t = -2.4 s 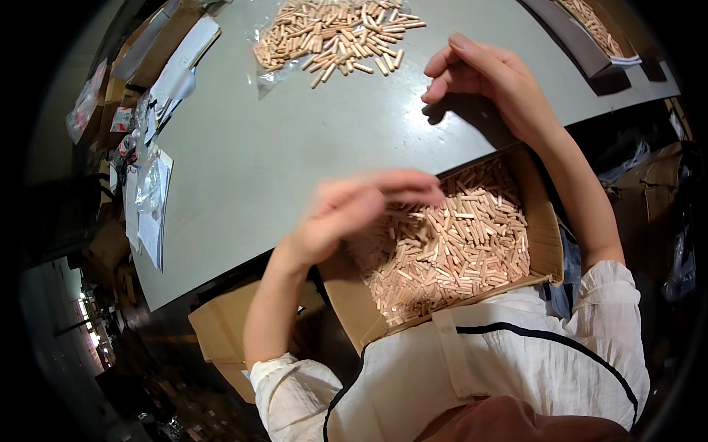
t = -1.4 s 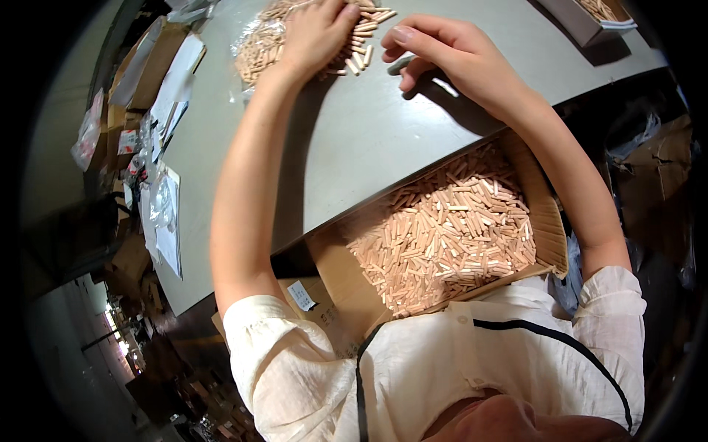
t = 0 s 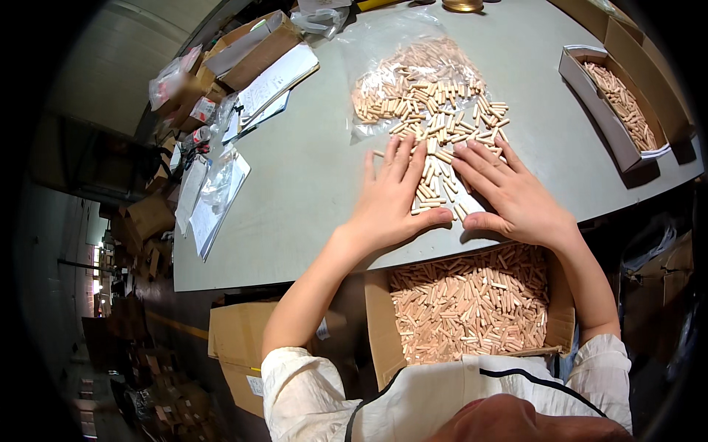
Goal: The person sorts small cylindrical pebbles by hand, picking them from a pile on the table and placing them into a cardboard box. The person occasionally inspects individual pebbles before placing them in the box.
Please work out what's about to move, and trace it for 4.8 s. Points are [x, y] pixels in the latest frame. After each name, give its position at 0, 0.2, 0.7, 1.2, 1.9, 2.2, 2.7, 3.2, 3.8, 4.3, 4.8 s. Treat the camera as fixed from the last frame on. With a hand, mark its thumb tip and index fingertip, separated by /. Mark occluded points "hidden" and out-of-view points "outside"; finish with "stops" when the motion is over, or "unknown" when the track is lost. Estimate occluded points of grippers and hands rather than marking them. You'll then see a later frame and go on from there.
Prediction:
bunch of small wooden dowels: [440, 179] [443, 188] [439, 199] [456, 192] [455, 202] [458, 194] [439, 198] [434, 191] stops
left hand: [445, 216]/[419, 143] [448, 226]/[428, 156] [444, 245]/[413, 170] [459, 243]/[442, 158] [459, 238]/[453, 164] [449, 213]/[445, 160] [420, 175]/[416, 150] [362, 151]/[361, 137] [371, 146]/[379, 140] [370, 146]/[377, 137] [375, 153]/[385, 148]
right hand: [464, 225]/[460, 156] [463, 225]/[460, 159] [463, 257]/[447, 177] [544, 144]/[528, 130] [498, 221]/[478, 201] [498, 227]/[487, 221] [481, 220]/[481, 205] [565, 116]/[567, 103] [551, 173]/[534, 148] [539, 171]/[514, 147] [546, 184]/[525, 178]

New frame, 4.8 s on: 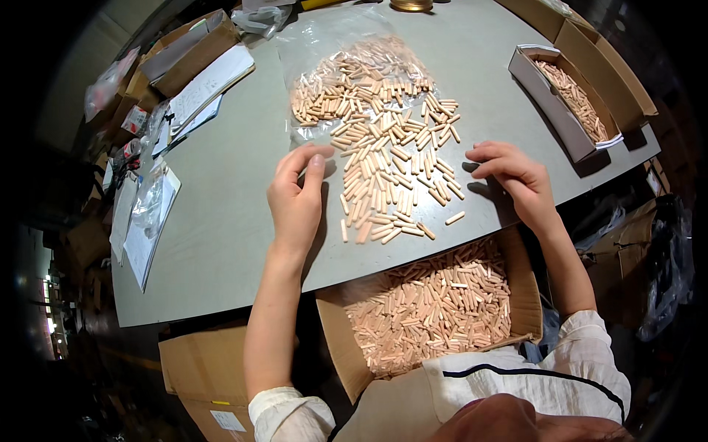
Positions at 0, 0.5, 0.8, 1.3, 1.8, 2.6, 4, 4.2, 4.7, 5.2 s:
bunch of small wooden dowels: [385, 193] [385, 193] [385, 193] [385, 193] [385, 193] [385, 193] [385, 193] [385, 193] [375, 196] [371, 207]
left hand: [316, 157]/[325, 152] [316, 159]/[323, 152] [316, 162]/[322, 153] [316, 163]/[325, 154] [315, 165]/[324, 155] [316, 166]/[324, 158] [326, 169]/[332, 158] [328, 169]/[336, 160] [322, 169]/[320, 142] [348, 193]/[342, 185]
right hand: [499, 179]/[478, 175] [469, 200]/[463, 191] [485, 179]/[478, 172] [485, 182]/[472, 176] [486, 192]/[483, 188] [490, 240]/[461, 238] [450, 293]/[444, 253] [467, 301]/[460, 264] [435, 290]/[410, 221] [483, 176]/[473, 164]

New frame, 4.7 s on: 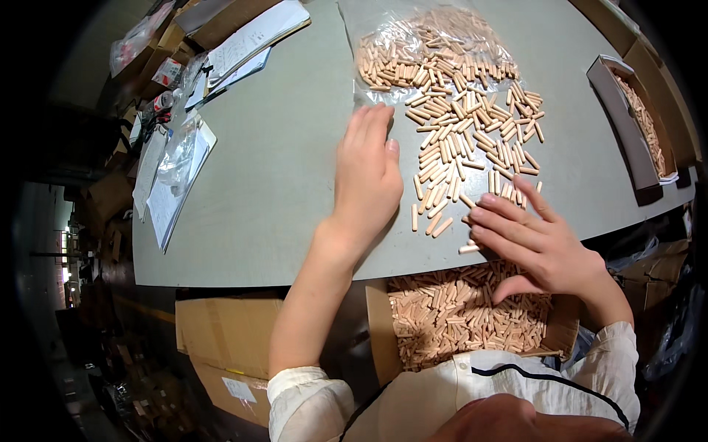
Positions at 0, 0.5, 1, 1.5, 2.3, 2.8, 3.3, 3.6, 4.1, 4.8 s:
bunch of small wooden dowels: [465, 188] [489, 182] stops
small wooden dowel: hidden hidden [445, 168] [444, 159] [440, 156] [437, 155] [437, 161] [438, 160] [468, 106] [476, 77]
left hand: [391, 140]/[392, 109] [421, 173]/[416, 163] [430, 168]/[435, 163] [426, 160]/[429, 149] [425, 160]/[425, 148] [424, 159]/[424, 152] [424, 157]/[421, 155] [426, 154]/[422, 160] [338, 137]/[322, 120] [442, 287]/[459, 241]
right hand: [494, 295]/[484, 217] [562, 185]/[553, 168] [553, 162]/[541, 145] [459, 163]/[459, 173] [452, 166]/[456, 170] [449, 167]/[458, 169] [444, 176]/[455, 170] [446, 176]/[460, 169] [475, 113]/[473, 113] [480, 85]/[473, 94]

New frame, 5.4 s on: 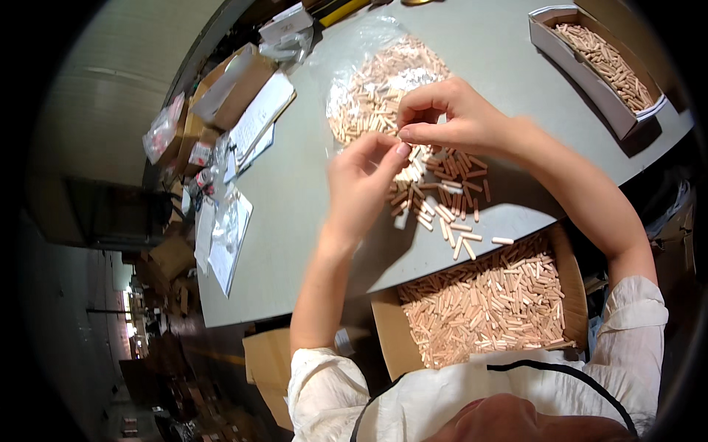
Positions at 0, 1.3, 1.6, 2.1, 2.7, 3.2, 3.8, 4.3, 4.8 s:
bunch of small wooden dowels: [442, 197] [442, 197] [442, 197] [442, 197] [442, 197] [442, 197] [436, 198] [457, 211] [457, 211]
small wooden dowel: [400, 137] [405, 149] [407, 153] [402, 126] hidden hidden hidden hidden hidden
left hand: [406, 147]/[405, 146] [409, 161]/[406, 159] [412, 165]/[411, 166] [380, 156]/[389, 160] [342, 141]/[353, 145] [327, 319]/[327, 325] [356, 264]/[362, 259] [409, 238]/[412, 208] [426, 208]/[425, 187]
right hand: [409, 136]/[413, 138] [405, 146]/[415, 143] [406, 152]/[416, 151] [402, 118]/[407, 135] [600, 70]/[588, 57] [499, 118]/[483, 114] [491, 250]/[464, 193] [535, 174]/[512, 154] [524, 179]/[509, 162]

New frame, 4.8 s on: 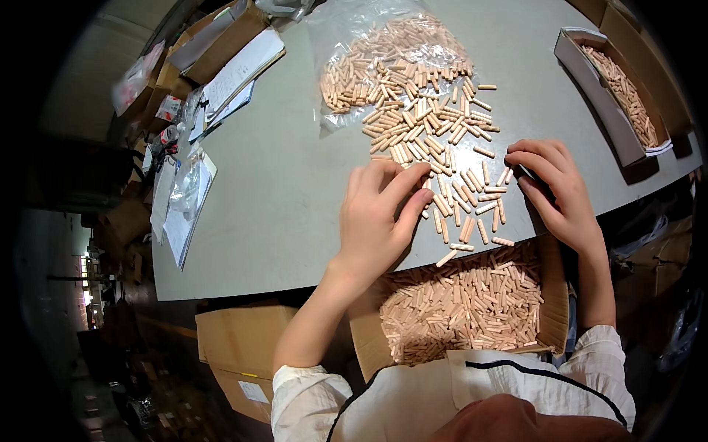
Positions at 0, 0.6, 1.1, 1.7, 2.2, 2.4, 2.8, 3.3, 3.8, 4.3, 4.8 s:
bunch of small wooden dowels: [459, 199] [459, 199] [459, 199] [459, 199] [459, 199] [459, 199] [467, 223] [453, 195] [447, 208] [449, 212] [485, 249]
left hand: [421, 193]/[424, 170] [405, 183]/[406, 174] [400, 180]/[407, 169] [392, 184]/[393, 165] [375, 166]/[391, 158] [376, 171]/[396, 165] [379, 173]/[399, 171] [381, 172]/[395, 157] [381, 176]/[401, 160] [413, 195]/[428, 169] [460, 299]/[482, 237]
right hand: [528, 181]/[517, 161] [529, 176]/[523, 161] [536, 167]/[530, 144] [455, 179]/[451, 173] [612, 148]/[605, 126] [553, 167]/[541, 150] [507, 211]/[494, 199] [501, 187]/[477, 152] [519, 198]/[486, 174] [534, 169]/[511, 143] [518, 231]/[489, 207]

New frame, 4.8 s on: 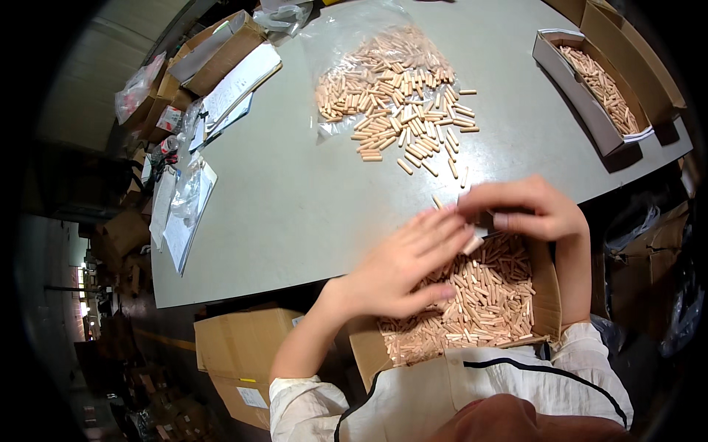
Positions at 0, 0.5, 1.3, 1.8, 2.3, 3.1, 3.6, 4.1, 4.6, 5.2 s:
second bunch of small wooden dowels: [409, 135] [412, 129] [432, 180] [414, 191] [412, 193] [416, 192] [416, 193] [420, 191] stops
left hand: [450, 290]/[467, 229] [398, 144]/[382, 107] [437, 240]/[420, 167] [394, 246]/[354, 179] [412, 240]/[364, 173] [408, 235]/[388, 177] [406, 244]/[406, 194] unknown
right hand: [502, 221]/[473, 201] [514, 158]/[496, 132] [494, 167]/[490, 118] [461, 234]/[453, 153] [471, 243]/[457, 171] [496, 169]/[493, 134] [498, 168]/[493, 142] [500, 167]/[494, 141] [502, 165]/[496, 142] [498, 169]/[490, 146]

